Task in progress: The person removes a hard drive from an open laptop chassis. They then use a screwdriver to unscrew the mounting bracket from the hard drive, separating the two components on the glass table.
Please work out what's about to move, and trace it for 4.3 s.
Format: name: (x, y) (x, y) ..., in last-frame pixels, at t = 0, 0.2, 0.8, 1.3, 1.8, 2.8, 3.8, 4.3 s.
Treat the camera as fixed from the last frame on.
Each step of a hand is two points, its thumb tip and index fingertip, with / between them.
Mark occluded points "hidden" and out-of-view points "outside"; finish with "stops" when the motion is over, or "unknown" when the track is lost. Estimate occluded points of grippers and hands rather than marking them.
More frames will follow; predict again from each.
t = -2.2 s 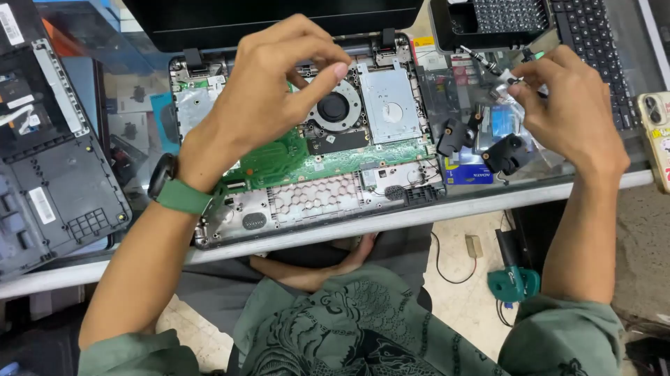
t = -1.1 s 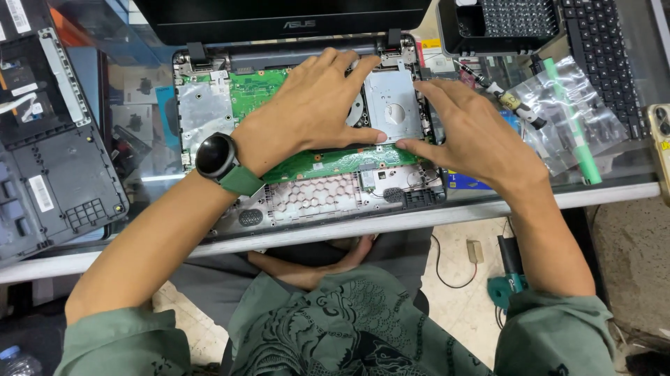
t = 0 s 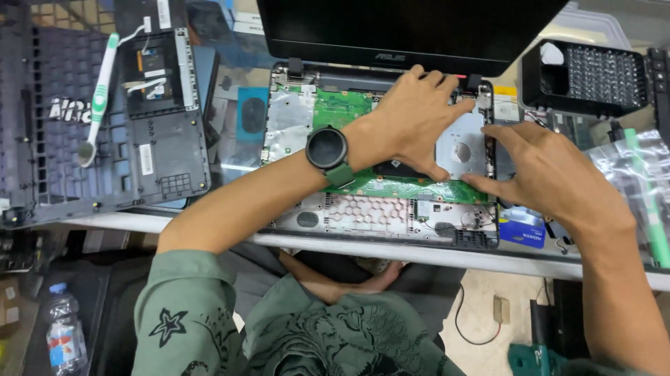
left hand: (447, 182)/(466, 103) (448, 182)/(467, 105) (442, 182)/(458, 101) (442, 182)/(458, 99) (457, 169)/(453, 93) (418, 105)/(438, 92) (449, 153)/(453, 108) (460, 181)/(457, 113)
right hand: (469, 181)/(486, 125) (470, 183)/(493, 125) (467, 180)/(493, 130) (467, 178)/(495, 140) (480, 172)/(492, 123) (447, 136)/(453, 108) (461, 127)/(467, 120) (489, 128)/(495, 120)

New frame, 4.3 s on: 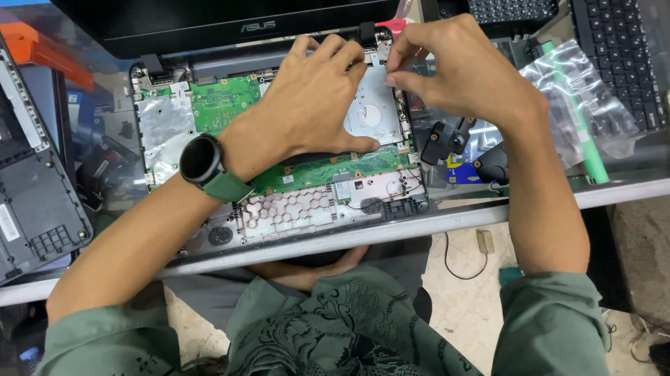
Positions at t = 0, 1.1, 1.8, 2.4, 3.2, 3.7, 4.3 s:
hard drive in silver bracket: (370, 107) (375, 106) (373, 103) (385, 85) (429, 50) (311, 346) (266, 375)
left hand: (379, 148)/(357, 71) (378, 147)/(374, 67) (375, 140)/(369, 64) (402, 79)/(394, 9) (276, 271)/(271, 225) (256, 361)/(308, 292) outside/(256, 343)
right hand: (388, 83)/(392, 72) (399, 80)/(406, 67) (380, 48)/(379, 66) (394, 19)/(403, 40) outside outside outside/(333, 342)

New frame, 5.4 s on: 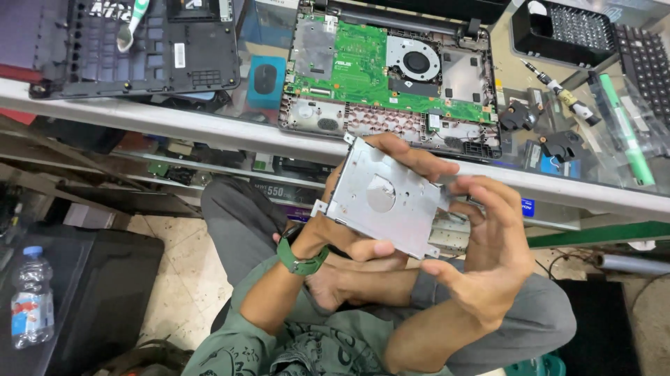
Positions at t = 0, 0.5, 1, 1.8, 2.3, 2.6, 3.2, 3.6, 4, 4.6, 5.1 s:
hard drive in silver bracket: (383, 198) (378, 153) (298, 79) outside outside outside outside outside outside outside (396, 16)
opened ASUS laptop: (389, 67) (389, 67) (389, 67) (390, 66) (393, 69) (384, 70) (403, 14) (401, 14) (399, 16) (402, 11) outside
left hand: (392, 240)/(405, 154) (384, 191)/(408, 93) (310, 102)/(325, 71) outside outside outside outside outside outside outside outside
right hand: (429, 264)/(473, 189) (395, 213)/(480, 153) (473, 126)/(481, 96) (484, 65)/(503, 66) (476, 75)/(502, 70) (474, 73)/(504, 69) (486, 14)/(511, 56) (478, 12)/(513, 44) (474, 13)/(504, 46) (475, 20)/(501, 56) (449, 65)/(411, 67)

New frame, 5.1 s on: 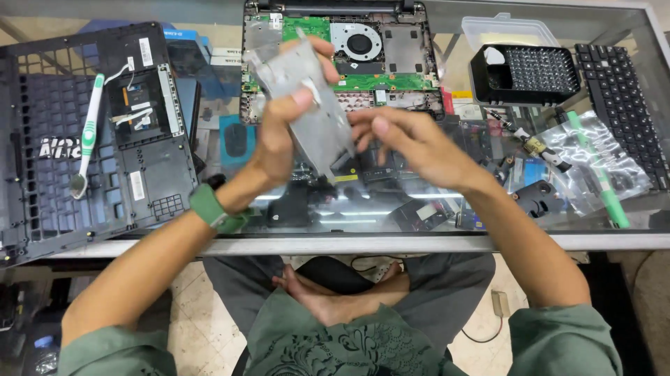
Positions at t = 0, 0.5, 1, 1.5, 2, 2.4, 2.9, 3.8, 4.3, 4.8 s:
hard drive in silver bracket: (306, 108) (381, 159) (364, 159) (350, 150) (345, 146) (349, 144) (352, 147) (350, 151) (349, 146) (351, 153)
black, white and yellow precision screwdriver: (534, 145) (534, 145) (528, 136) (536, 112) (443, 126) (439, 126) (445, 133) (442, 133) (437, 134) (443, 142)
left hand: (307, 99)/(331, 77) (402, 151)/(396, 149) (378, 143)/(379, 144) (367, 130)/(372, 129) (364, 125)/(354, 121) (367, 124)/(356, 123) (369, 132)/(356, 129) (369, 131)/(354, 135) (372, 126)/(367, 140) (375, 133)/(368, 151)
right hand: (373, 126)/(347, 120) (392, 183)/(395, 169) (526, 142)/(530, 130) (542, 128)/(533, 99) (444, 132)/(444, 122) (440, 129)/(441, 122) (445, 143)/(441, 125) (437, 149)/(445, 132) (444, 138)/(434, 139) (440, 160)/(441, 130)

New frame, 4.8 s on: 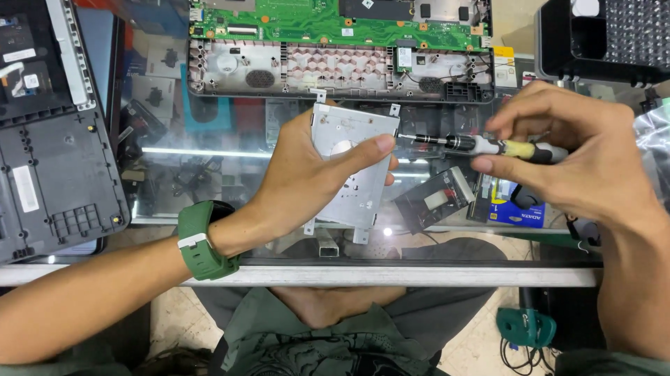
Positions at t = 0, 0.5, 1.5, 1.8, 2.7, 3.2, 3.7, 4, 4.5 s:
hard drive in silver bracket: (352, 166) (356, 171) (351, 164) (350, 161) (346, 149) (338, 131) (313, 115) stops
black, white and yellow precision screwdriver: (490, 146) (489, 147) (485, 141) (486, 139) (476, 132) (463, 156) (460, 162) (459, 166) (457, 173)
left hand: (393, 139)/(379, 163) (397, 143)/(391, 163) (387, 139)/(367, 132) (386, 133)/(368, 129) (379, 121)/(375, 110) (352, 103)/(290, 58) (316, 82)/(317, 56) (319, 91)/(309, 57) (318, 86)/(310, 57)
right hand: (479, 168)/(488, 124) (491, 152)/(485, 140) (478, 157)/(479, 131) (479, 160)/(484, 136) (464, 151)/(474, 121) (456, 176)/(455, 152) (383, 171)/(387, 145) (383, 157)/(386, 153) (386, 137)/(369, 131)

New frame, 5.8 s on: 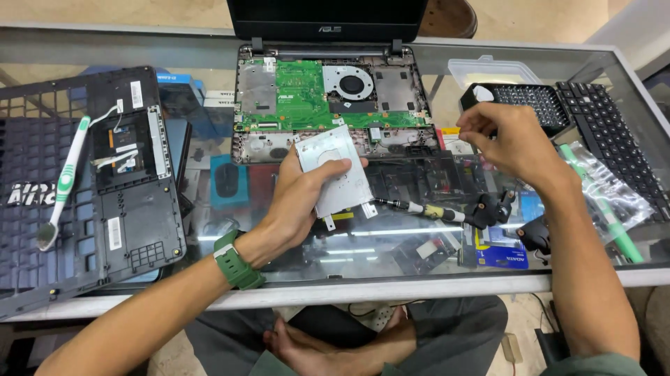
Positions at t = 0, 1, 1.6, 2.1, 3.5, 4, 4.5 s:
left hand: (348, 161)/(332, 142) (361, 169)/(343, 142) (363, 156)/(349, 148) (365, 159)/(352, 151) (364, 167)/(352, 155) (364, 168)/(354, 157) (369, 165)/(356, 155)
right hand: (464, 141)/(459, 134) (466, 149)/(460, 137) (406, 190)/(411, 179) (403, 194)/(410, 183) (404, 172)/(403, 168) stops

